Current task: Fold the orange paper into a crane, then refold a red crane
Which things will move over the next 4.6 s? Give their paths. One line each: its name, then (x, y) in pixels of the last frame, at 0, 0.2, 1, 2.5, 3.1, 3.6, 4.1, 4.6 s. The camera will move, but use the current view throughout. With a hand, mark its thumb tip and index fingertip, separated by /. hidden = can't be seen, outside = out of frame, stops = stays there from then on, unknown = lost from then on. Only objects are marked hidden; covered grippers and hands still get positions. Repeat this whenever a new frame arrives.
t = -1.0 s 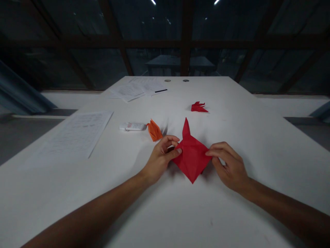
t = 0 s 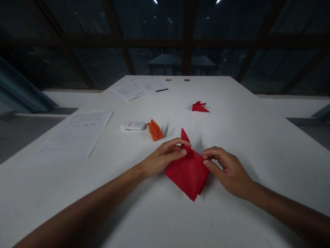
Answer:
left hand: (188, 152)/(191, 149) (189, 154)/(187, 154) (185, 148)/(184, 151) (193, 160)/(192, 152) (188, 161)/(187, 144) (188, 156)/(192, 145) (190, 160)/(189, 158) (191, 158)/(190, 152)
right hand: (205, 162)/(202, 157) (205, 160)/(201, 153) (206, 153)/(207, 149) (197, 186)/(193, 163) (198, 168)/(195, 156) (202, 170)/(196, 145) (199, 165)/(199, 164) (199, 166)/(200, 162)

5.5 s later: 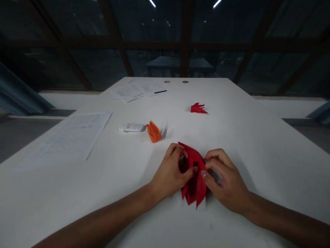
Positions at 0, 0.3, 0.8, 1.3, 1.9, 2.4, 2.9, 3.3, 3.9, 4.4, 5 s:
red origami paper sheet: (194, 175) (194, 171) (192, 161) (195, 154) (196, 170) (195, 152) (196, 152) (190, 143) (190, 143) (192, 145) (191, 134)
left hand: (193, 167)/(189, 160) (184, 161)/(185, 159) (174, 148)/(175, 150) (176, 141)/(174, 144) (178, 140)/(177, 143) (168, 133)/(171, 128) (179, 145)/(175, 135) (176, 140)/(176, 135) (170, 139)/(167, 125) (174, 144)/(173, 134) (174, 140)/(169, 140)
right hand: (205, 171)/(205, 175) (206, 166)/(207, 171) (211, 154)/(214, 159) (215, 140)/(217, 146) (215, 154)/(220, 156) (212, 142)/(214, 142) (213, 141)/(211, 137) (212, 144)/(210, 131) (213, 141)/(207, 134) (216, 142)/(210, 136) (213, 139)/(213, 144)

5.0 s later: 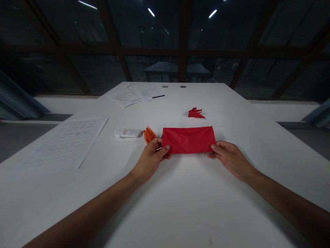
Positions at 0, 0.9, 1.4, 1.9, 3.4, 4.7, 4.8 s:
red origami paper sheet: (188, 140) (185, 154) (188, 159) (185, 165) (189, 157) (185, 158) (184, 157)
left hand: (171, 146)/(166, 146) (178, 162)/(179, 159) (191, 185)/(193, 171) (173, 155)/(173, 157) (182, 172)/(185, 167) (187, 182)/(189, 166) (188, 182)/(187, 169)
right hand: (211, 145)/(211, 150) (207, 154)/(207, 151) (198, 174)/(201, 151) (195, 184)/(189, 165) (213, 168)/(201, 161) (208, 164)/(201, 159) (207, 166)/(202, 166)

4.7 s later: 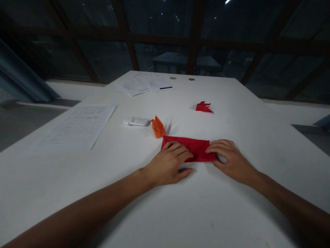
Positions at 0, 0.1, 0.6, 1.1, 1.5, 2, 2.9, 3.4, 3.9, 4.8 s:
red origami paper sheet: (191, 149) (190, 148) (188, 146) (188, 148) (183, 146) (186, 146) (191, 148) (196, 148) (194, 151) (192, 148)
left hand: (192, 171)/(194, 157) (193, 171)/(192, 160) (189, 163)/(187, 164) (191, 160)/(185, 165) (187, 159)/(195, 153) (190, 160)/(193, 156) (190, 153)/(188, 147) (184, 143)/(185, 137) (179, 146)/(180, 135) (186, 160)/(189, 148)
right hand: (213, 157)/(206, 152) (212, 158)/(207, 158) (210, 157)/(205, 157) (209, 155)/(210, 156) (202, 170)/(193, 159) (210, 156)/(203, 150) (209, 155)/(206, 140) (214, 146)/(208, 135) (213, 147)/(206, 146) (212, 154)/(202, 148)

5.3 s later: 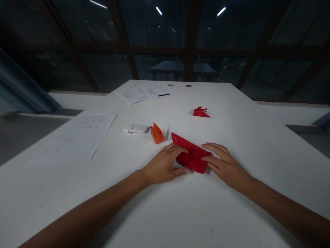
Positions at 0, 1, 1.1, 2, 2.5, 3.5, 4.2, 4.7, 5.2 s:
red origami paper sheet: (191, 154) (189, 155) (189, 156) (196, 163) (197, 162) (194, 166) (197, 164) (199, 163) (203, 166)
left hand: (189, 173)/(189, 155) (189, 170)/(194, 170) (188, 169)/(194, 170) (188, 171)/(186, 139) (186, 163)/(186, 143) (194, 168)/(193, 166) (195, 167)/(193, 156) (191, 164)/(191, 150) (192, 167)/(194, 151)
right hand: (209, 161)/(201, 161) (203, 170)/(193, 169) (203, 170)/(193, 169) (204, 166)/(205, 162) (201, 168)/(195, 165) (198, 173)/(196, 161) (199, 167)/(199, 158) (203, 164)/(204, 154) (208, 161)/(208, 144)

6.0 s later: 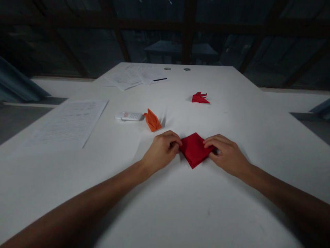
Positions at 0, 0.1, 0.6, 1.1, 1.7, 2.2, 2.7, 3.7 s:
red origami paper sheet: (195, 149) (193, 149) (192, 150) (193, 148) (193, 148) (194, 152) (193, 156) (191, 154)
left hand: (174, 146)/(182, 148) (178, 146)/(182, 147) (187, 158)/(193, 151) (189, 160)/(193, 145) (190, 162)/(194, 149) (192, 172)/(197, 155) (193, 176)/(198, 157) (189, 163)/(191, 149)
right hand: (211, 150)/(205, 150) (209, 152)/(203, 152) (205, 150)/(203, 147) (209, 149)/(200, 142) (207, 146)/(202, 145) (204, 151)/(202, 140) (203, 157)/(202, 147) (200, 165)/(194, 159)

